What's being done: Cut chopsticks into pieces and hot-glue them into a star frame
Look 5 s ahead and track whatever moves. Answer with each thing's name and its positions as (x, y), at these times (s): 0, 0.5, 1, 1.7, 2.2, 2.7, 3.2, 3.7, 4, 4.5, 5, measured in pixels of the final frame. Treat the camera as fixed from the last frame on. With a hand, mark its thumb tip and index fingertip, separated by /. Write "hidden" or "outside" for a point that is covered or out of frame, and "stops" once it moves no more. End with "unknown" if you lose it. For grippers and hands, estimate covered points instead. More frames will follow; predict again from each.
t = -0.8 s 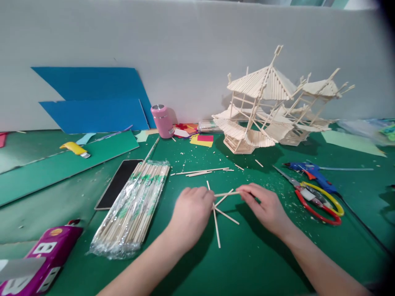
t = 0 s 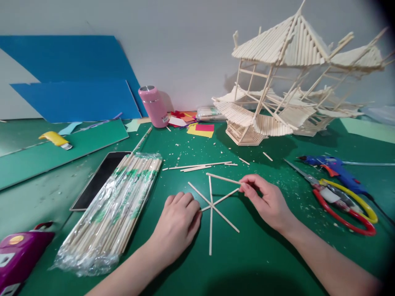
short chopstick piece: (225, 179) (219, 183) (217, 214) (202, 191) (201, 190) (215, 202) (217, 184) (220, 178) (219, 180) (219, 181) (223, 177)
left hand: (199, 210)/(198, 217) (198, 205)/(201, 203) (205, 219)/(214, 210) (189, 202)/(197, 193) (188, 198)/(196, 191) (195, 211)/(206, 202) (188, 201)/(190, 183) (187, 204)/(194, 198) (187, 204)/(194, 197) (187, 164)/(188, 170) (200, 165)/(200, 157)
right hand: (244, 186)/(241, 187) (241, 190)/(234, 187) (228, 216)/(220, 213) (237, 201)/(227, 193) (239, 196)/(231, 188) (231, 208)/(222, 196) (240, 188)/(235, 186) (242, 184)/(237, 183) (242, 185)/(237, 183) (243, 184)/(237, 183) (247, 179)/(240, 179)

